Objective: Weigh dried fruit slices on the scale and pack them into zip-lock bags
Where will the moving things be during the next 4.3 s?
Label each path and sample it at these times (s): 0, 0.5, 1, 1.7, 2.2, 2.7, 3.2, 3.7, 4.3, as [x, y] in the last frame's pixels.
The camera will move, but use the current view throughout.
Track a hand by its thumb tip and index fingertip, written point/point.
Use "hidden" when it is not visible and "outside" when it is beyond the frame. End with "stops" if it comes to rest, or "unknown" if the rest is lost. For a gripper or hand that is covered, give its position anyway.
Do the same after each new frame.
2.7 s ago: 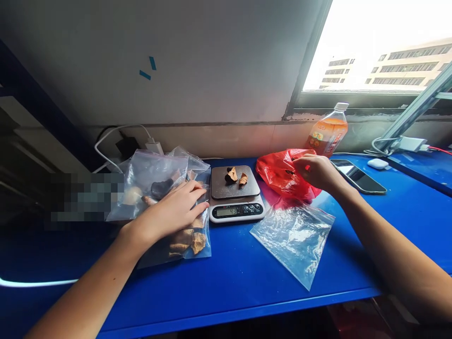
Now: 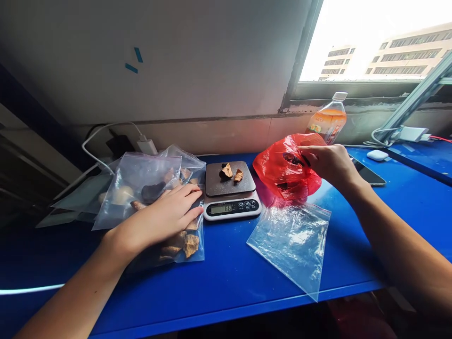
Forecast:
dark dried fruit slice: hidden [327, 126] [240, 180] [242, 178] [242, 178] [242, 178] [242, 178] [242, 178] hidden
small tan dried fruit slice: [238, 175] [238, 175] [238, 175] [238, 175] [238, 175] [238, 175] [230, 171] [192, 178] [306, 185]
right hand: [306, 154]/[300, 157] [333, 134]/[331, 116] [249, 173]/[245, 172] [294, 154]/[291, 156] [309, 147]/[307, 148] [290, 166]/[290, 165] [291, 165]/[290, 164] unknown

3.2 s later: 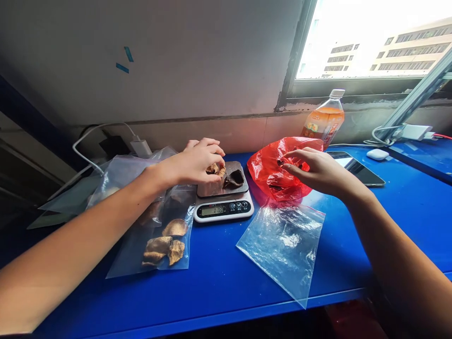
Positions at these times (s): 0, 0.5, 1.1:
small tan dried fruit slice: [220, 173] [174, 181] [290, 191]
left hand: [221, 175]/[221, 172] [173, 191]/[178, 171] [280, 199]/[290, 188]

